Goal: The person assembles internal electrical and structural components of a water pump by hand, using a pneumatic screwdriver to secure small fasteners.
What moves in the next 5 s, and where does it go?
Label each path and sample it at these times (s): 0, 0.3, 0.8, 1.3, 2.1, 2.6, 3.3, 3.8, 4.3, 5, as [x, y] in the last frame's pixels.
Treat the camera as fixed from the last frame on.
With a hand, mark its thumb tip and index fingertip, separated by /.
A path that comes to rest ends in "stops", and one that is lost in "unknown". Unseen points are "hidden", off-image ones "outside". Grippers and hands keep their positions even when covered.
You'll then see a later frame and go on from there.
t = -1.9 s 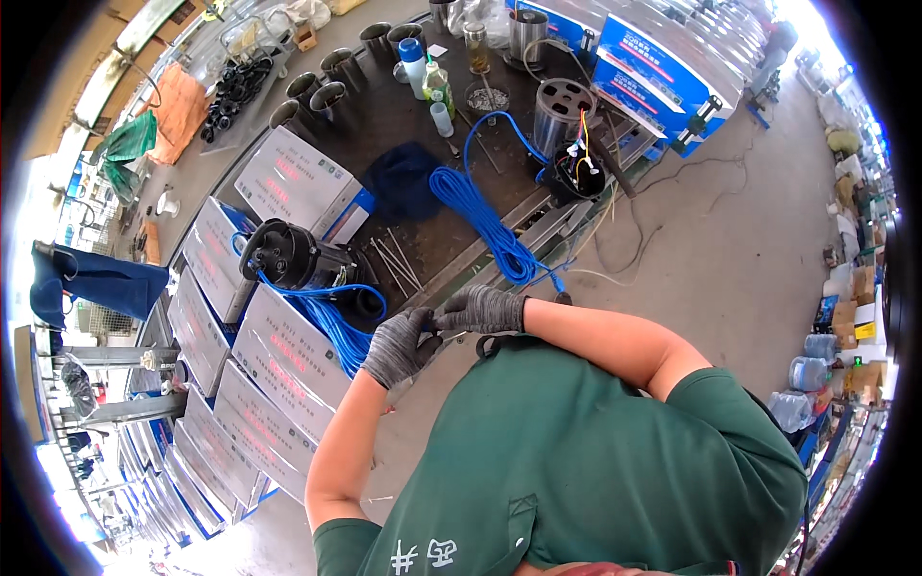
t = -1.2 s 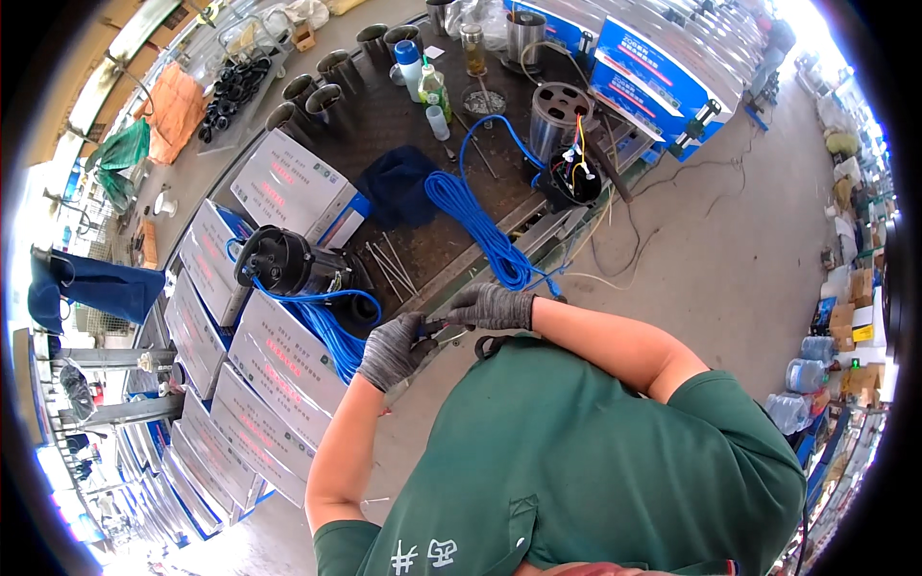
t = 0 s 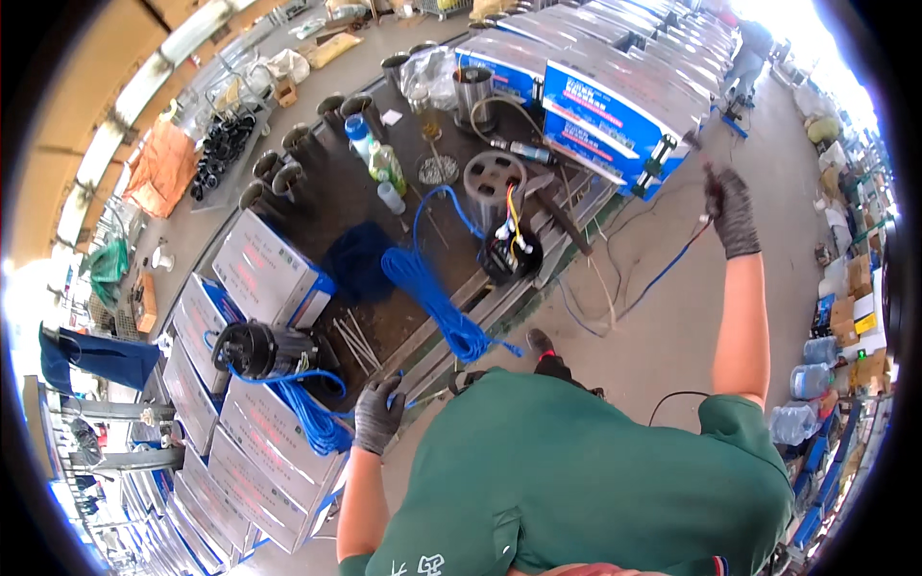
black pump top cover with wiring: [510, 255] [510, 255] [510, 255] [510, 255] [513, 256] [514, 258] [519, 259] [526, 263] [527, 265] [493, 149]
red and blue test lead with black connector: [706, 219] [661, 67] [570, 30] [556, 39] stops
left hand: [400, 394]/[399, 381] [439, 368]/[432, 359] [465, 362]/[457, 355] [471, 352]/[465, 346] [507, 257]/[495, 239] [503, 262]/[495, 241] [500, 257]/[493, 238] [509, 267]/[510, 247] [512, 267]/[501, 249] [494, 137]/[501, 130]
right hand: [717, 167]/[706, 176] outside/[647, 4] outside outside [514, 242]/[495, 232] [531, 245]/[519, 237] [547, 248]/[532, 234] [531, 256]/[527, 250] [524, 258]/[514, 249] [497, 108]/[465, 114]

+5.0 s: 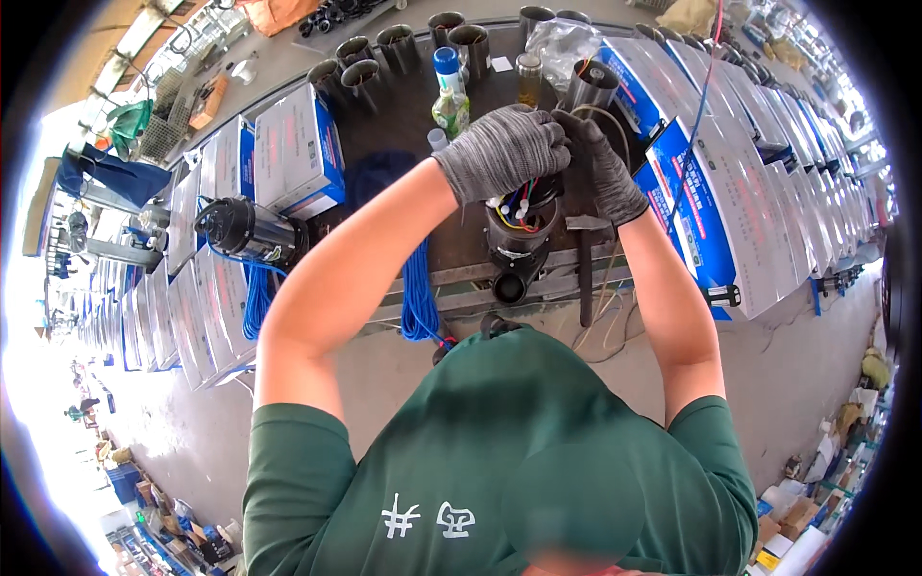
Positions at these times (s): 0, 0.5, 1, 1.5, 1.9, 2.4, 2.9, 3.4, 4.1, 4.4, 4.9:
black pump top cover with wiring: [536, 180] [539, 172] [548, 167] [534, 168] [532, 173] [537, 172] [504, 169] [505, 165] [534, 182] [550, 177] [545, 177]
left hand: [550, 165]/[563, 163] [512, 144]/[524, 129] [523, 209]/[532, 183] [525, 190]/[531, 167] [534, 186]/[532, 165] [518, 189]/[522, 170] [511, 163]/[520, 149] [500, 160]/[503, 140] [502, 205]/[512, 193] [555, 211]/[563, 181] [557, 221]/[557, 193]
right hand: [574, 138]/[544, 119] [577, 169]/[570, 148] [558, 187]/[575, 130] [555, 199]/[538, 177] [549, 205]/[550, 188] [553, 198]/[567, 202] [538, 201]/[545, 189] [527, 199]/[532, 190] [581, 192]/[573, 169] [588, 198]/[570, 168] [580, 199]/[565, 181]

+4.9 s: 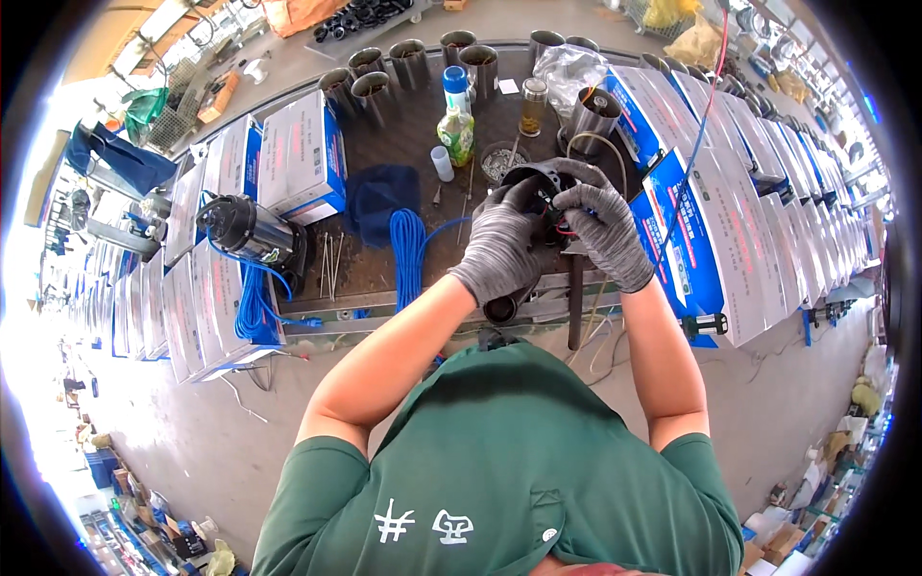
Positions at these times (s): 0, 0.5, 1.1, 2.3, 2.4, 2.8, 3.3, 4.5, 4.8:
black pump top cover with wiring: [540, 199] [532, 195] [536, 189] [545, 194] [548, 194] [553, 203] [545, 188] [547, 175] [547, 175]
red and blue test lead with black connector: [703, 127] [703, 127] [703, 127] [703, 127] [703, 127] [703, 127] [703, 127] [703, 127] [712, 84]
left hand: [549, 243]/[551, 215] [534, 231]/[538, 213] [531, 181]/[525, 162] [516, 182]/[523, 152] [518, 179]/[519, 160] [517, 230]/[510, 218] [503, 201]/[502, 192] [396, 256]/[407, 254] [371, 335]/[373, 333]
right hand: [573, 222]/[559, 204] [558, 227]/[554, 215] [539, 230]/[554, 226] [598, 171]/[577, 155] [599, 169]/[572, 159] [582, 132]/[562, 134] [581, 159]/[564, 157] [671, 101]/[668, 92] [737, 29]/[728, 31]

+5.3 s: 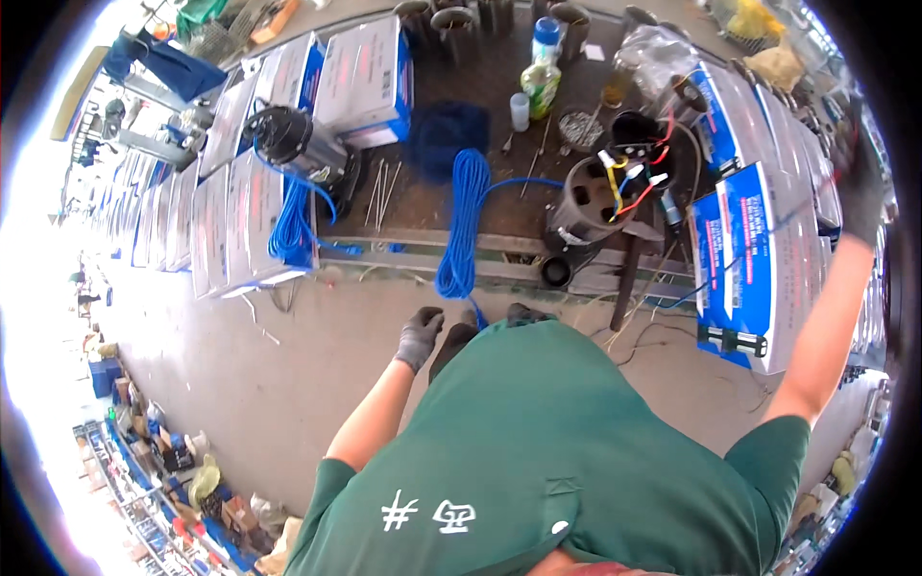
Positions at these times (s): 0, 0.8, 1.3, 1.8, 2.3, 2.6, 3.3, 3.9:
red and blue test lead with black connector: [814, 194] [537, 315] [545, 305] [535, 301] [535, 311] [550, 323] stops
coiled blue power cable with plug: [464, 225] [452, 226] [446, 224] [441, 225] [461, 221] [533, 231] stops
left hand: [441, 315]/[440, 311] [496, 288]/[500, 295] [495, 279]/[499, 283] [495, 286]/[493, 294] [498, 290]/[501, 295] [464, 276]/[467, 277] [627, 117]/[622, 116] [632, 106]/[626, 105]
right hand: [845, 136]/[844, 113] [521, 320]/[519, 312] [516, 311]/[519, 306] [509, 304]/[516, 311] [523, 311]/[530, 304] [624, 276]/[620, 268] [645, 134]/[643, 129] [655, 126]/[646, 119]

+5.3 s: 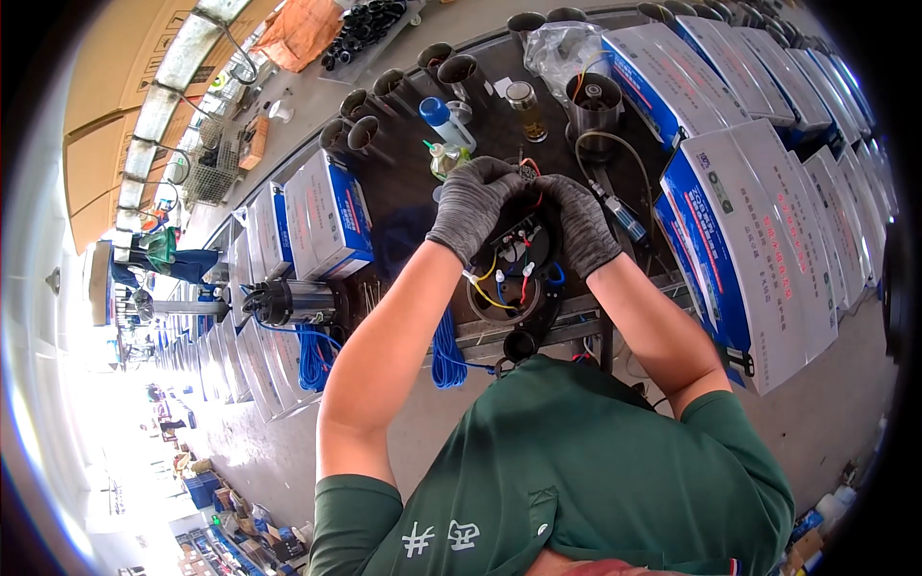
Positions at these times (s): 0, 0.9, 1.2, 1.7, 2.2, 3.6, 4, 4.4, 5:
red and blue test lead with black connector: [582, 357] [582, 357] [582, 357] [582, 357] [582, 357] [582, 357] [568, 353] [553, 361] [562, 369]
coiled blue power cable with plug: [447, 351] [447, 351] [447, 351] [447, 351] [447, 351] [447, 351] [446, 312] [426, 327] [404, 337]
left hand: [519, 181]/[517, 176] [521, 183]/[519, 179] [515, 181]/[513, 177] [518, 181]/[517, 177] [517, 181]/[516, 176] [408, 293]/[404, 279] [497, 372]/[498, 363] [487, 377]/[499, 367] [469, 374]/[470, 352]
right hand: [543, 183]/[535, 181] [538, 184]/[531, 183] [538, 187]/[531, 183] [543, 183]/[535, 179] [543, 185]/[535, 182] [607, 282]/[600, 270] [542, 379]/[539, 369] [515, 392]/[515, 382] [542, 410]/[549, 407]

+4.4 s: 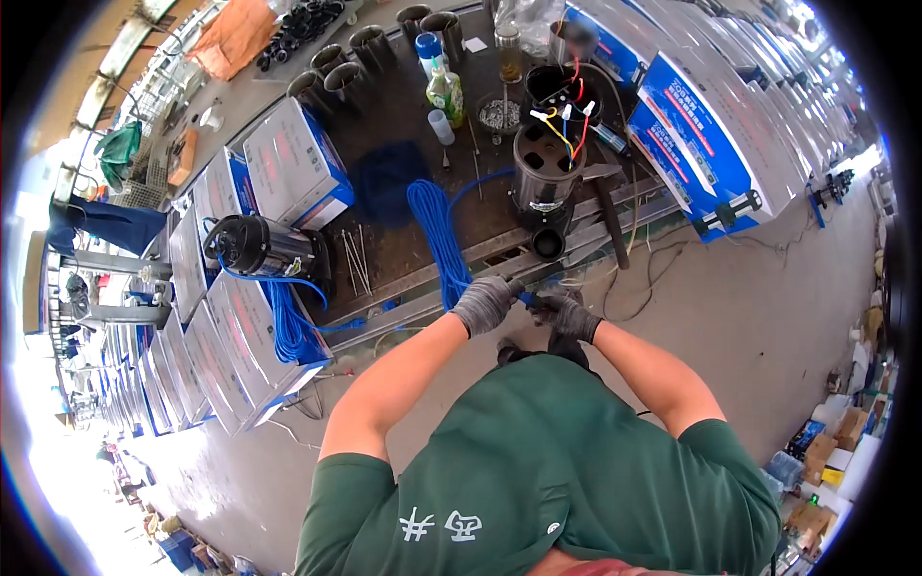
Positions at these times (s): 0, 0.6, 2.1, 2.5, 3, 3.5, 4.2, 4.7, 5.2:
black pump top cover with wiring: [558, 92] [558, 92] [558, 92] [546, 106] [570, 77] [558, 115] [534, 131] [549, 141] [550, 140]
red and blue test lead with black connector: [543, 305] [564, 300] [672, 38] [672, 15] stops
coiled blue power cable with plug: [441, 242] [435, 232] [433, 203] stops
left hand: [507, 301]/[517, 288] [494, 292]/[491, 267] [434, 267]/[426, 259] [505, 113]/[503, 112] [541, 112]/[547, 55] [549, 181]/[569, 140] [518, 181]/[502, 135] [521, 185]/[507, 147] [479, 232]/[471, 221]
right hand: [534, 318]/[530, 309] [583, 311]/[585, 311] outside [574, 80]/[562, 100] [611, 76]/[584, 66] [592, 99]/[558, 78] [532, 89]/[513, 104] [568, 99]/[556, 105] [625, 143]/[619, 135]

